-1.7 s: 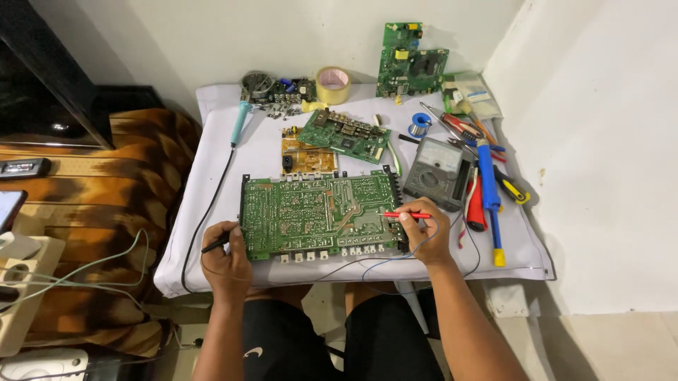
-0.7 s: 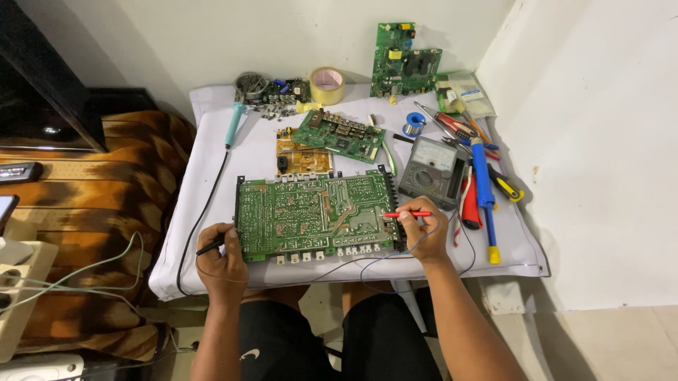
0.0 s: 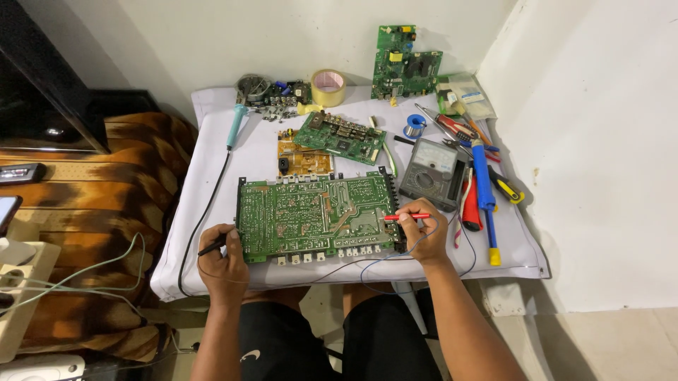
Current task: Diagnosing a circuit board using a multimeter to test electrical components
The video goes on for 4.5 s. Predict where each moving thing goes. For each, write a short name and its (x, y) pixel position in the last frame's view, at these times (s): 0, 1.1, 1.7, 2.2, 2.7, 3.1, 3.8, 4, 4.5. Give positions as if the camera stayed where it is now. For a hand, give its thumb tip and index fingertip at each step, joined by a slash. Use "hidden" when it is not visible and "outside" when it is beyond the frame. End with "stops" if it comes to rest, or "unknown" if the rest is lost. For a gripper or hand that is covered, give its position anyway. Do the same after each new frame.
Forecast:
red multimeter probe: (407, 216) (406, 210) (409, 209) (409, 209) (413, 209) (412, 210) (405, 211) (393, 213) (388, 214)
right hand: (402, 211)/(397, 215) (400, 207)/(398, 205) (403, 208)/(399, 206) (403, 207)/(399, 204) (408, 207)/(405, 206) (407, 207)/(403, 206) (400, 209)/(396, 207) (391, 213)/(389, 210) (386, 215)/(383, 211)

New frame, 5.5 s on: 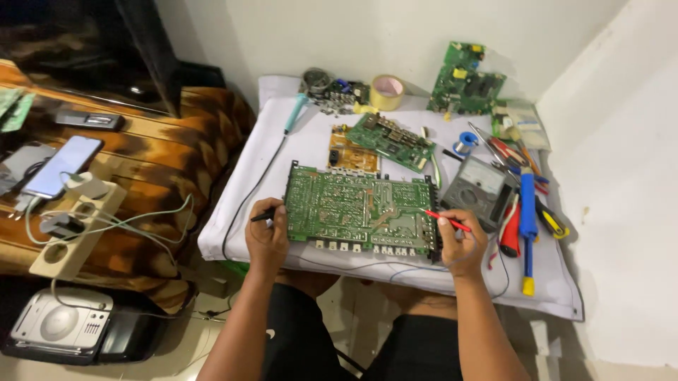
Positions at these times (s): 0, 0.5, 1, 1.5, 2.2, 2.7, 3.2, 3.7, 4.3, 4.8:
black multimeter probe: (265, 215) (264, 213) (263, 214) (267, 216) (265, 220) (275, 218) (273, 221) (278, 218) stops
left hand: (278, 207)/(278, 205) (276, 206)/(277, 202) (279, 204)/(278, 201) (284, 205)/(281, 202) (287, 210)/(283, 209) (296, 211)/(291, 209) (290, 211)/(292, 207) (295, 209)/(295, 204) (295, 212)/(296, 210) (295, 213)/(297, 210)

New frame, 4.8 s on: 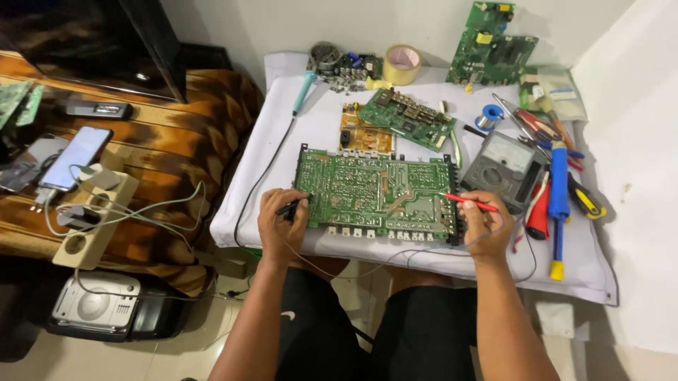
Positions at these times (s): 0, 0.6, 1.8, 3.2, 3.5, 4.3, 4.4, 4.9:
black multimeter probe: (288, 206) (288, 208) (289, 207) (277, 206) stops
left hand: (305, 200)/(306, 198) (307, 201)/(306, 200) (307, 199)/(305, 200) (290, 199)/(291, 196) (289, 199)/(288, 196) stops

